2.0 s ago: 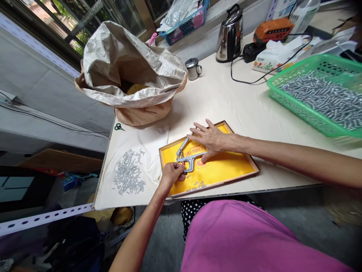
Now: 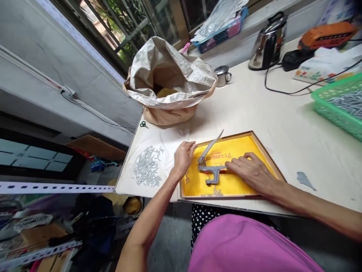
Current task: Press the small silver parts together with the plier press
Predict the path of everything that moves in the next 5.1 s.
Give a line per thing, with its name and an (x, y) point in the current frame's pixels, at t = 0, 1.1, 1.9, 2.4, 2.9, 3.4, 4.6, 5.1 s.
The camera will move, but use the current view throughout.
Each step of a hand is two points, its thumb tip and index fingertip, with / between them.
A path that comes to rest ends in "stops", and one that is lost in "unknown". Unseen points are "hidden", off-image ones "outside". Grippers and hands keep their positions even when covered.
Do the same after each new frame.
left hand: (194, 146)/(196, 144) (165, 151)/(167, 151) (198, 172)/(201, 172) (204, 171)/(202, 173) (207, 172)/(203, 177) (211, 173)/(202, 178) (218, 170)/(216, 154) (218, 164)/(218, 156)
right hand: (232, 167)/(230, 169) (237, 170)/(231, 172) (230, 164)/(224, 164) (229, 164)/(223, 164) (229, 163)/(224, 163) (224, 171)/(217, 149) (218, 167)/(211, 152) (221, 163)/(223, 158)

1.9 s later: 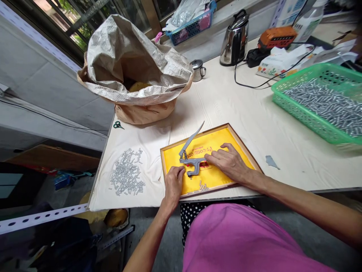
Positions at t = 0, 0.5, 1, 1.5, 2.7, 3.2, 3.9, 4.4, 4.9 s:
silver plier press: (195, 161) (195, 162) (196, 161) (197, 162) (200, 163) (202, 159) (192, 166) (187, 168) (187, 166)
left hand: (183, 170)/(186, 170) (188, 169)/(187, 172) (191, 169)/(188, 175) (196, 170)/(187, 176) (202, 165)/(199, 149) (202, 160)/(200, 152) (186, 144)/(188, 140) (181, 146)/(185, 145) (138, 166)/(143, 166)
right hand: (212, 158)/(207, 159) (211, 158)/(206, 159) (212, 157)/(207, 158) (208, 165)/(199, 144) (202, 163)/(194, 148) (204, 158)/(205, 153) (204, 163)/(206, 160) (200, 164)/(197, 159) (199, 163)/(196, 161)

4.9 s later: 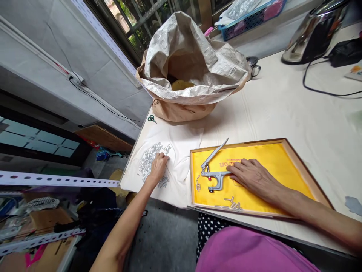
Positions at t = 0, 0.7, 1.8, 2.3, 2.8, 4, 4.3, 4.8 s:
silver plier press: (217, 174) (216, 171) (221, 172) (224, 172) (223, 172) (224, 173) (225, 174) (231, 172)
small silver part: hidden (198, 171) (214, 179) (215, 180) (215, 180) (216, 181) hidden hidden
left hand: (165, 160)/(169, 161) (198, 171)/(196, 173) (216, 179)/(214, 181) (219, 179)/(214, 183) (217, 179)/(215, 182) (221, 180)/(215, 184) (222, 180)/(216, 170) (231, 175)/(230, 164)
right hand: (232, 174)/(228, 171) (234, 172)/(225, 170) (238, 176)/(233, 174) (234, 177)/(227, 150) (232, 173)/(229, 153) (233, 176)/(229, 156) (234, 175)/(229, 161) (241, 170)/(237, 167)

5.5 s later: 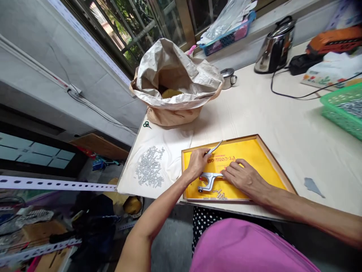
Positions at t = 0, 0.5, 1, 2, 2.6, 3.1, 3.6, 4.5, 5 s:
silver plier press: (210, 175) (214, 173) (214, 171) (213, 170) (213, 171) (214, 172) (214, 171) (217, 173) (221, 168)
left hand: (211, 154)/(215, 153) (160, 158)/(160, 159) (158, 160)/(161, 161) (210, 175)/(205, 178) (211, 179)/(206, 182) (209, 180)/(207, 182) (208, 179)/(206, 181) (219, 178)/(215, 158) (220, 171)/(219, 166)
right hand: (228, 171)/(226, 175) (230, 173)/(232, 178) (226, 172)/(231, 176) (228, 171)/(227, 173) (229, 172)/(226, 174) (223, 174)/(225, 170) (223, 172)/(216, 151) (221, 170)/(214, 157) (229, 164)/(227, 167)

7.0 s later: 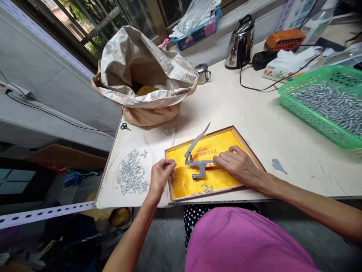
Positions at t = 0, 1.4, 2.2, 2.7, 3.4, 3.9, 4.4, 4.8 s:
silver plier press: (200, 163) (200, 166) (200, 166) (203, 166) (202, 165) (197, 172) (201, 170) (200, 170)
small silver part: (175, 162) (194, 174) (194, 175) hidden hidden hidden hidden hidden
left hand: (176, 163)/(174, 163) (194, 173)/(193, 177) (197, 172)/(194, 178) (203, 168)/(202, 150) (203, 167)/(202, 154) (193, 152)/(195, 152) (144, 158)/(147, 161) (143, 159)/(145, 159)
right hand: (220, 160)/(217, 163) (211, 168)/(208, 154) (210, 166)/(206, 147) (204, 165)/(199, 152) (205, 167)/(206, 154) (211, 167)/(212, 168) (211, 169)/(216, 170) (211, 169)/(216, 169)

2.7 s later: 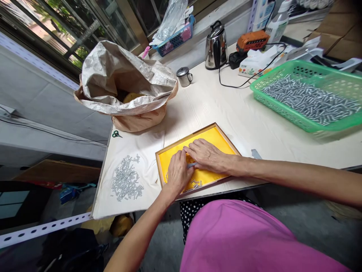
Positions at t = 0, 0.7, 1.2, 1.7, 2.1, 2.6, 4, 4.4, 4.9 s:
silver plier press: (190, 164) (190, 163) (185, 170) (189, 168) (189, 168) (189, 167) stops
left hand: (191, 166)/(188, 149) (191, 164)/(190, 152) (180, 151)/(183, 151) (137, 163)/(140, 165) (135, 165)/(138, 164) unknown
right hand: (191, 162)/(185, 151) (192, 165)/(193, 152) (197, 164)/(199, 165) (198, 166)/(203, 166) (198, 165)/(204, 165) (198, 163)/(203, 164) (203, 160)/(202, 161) (202, 164)/(197, 150) (199, 163)/(191, 145)

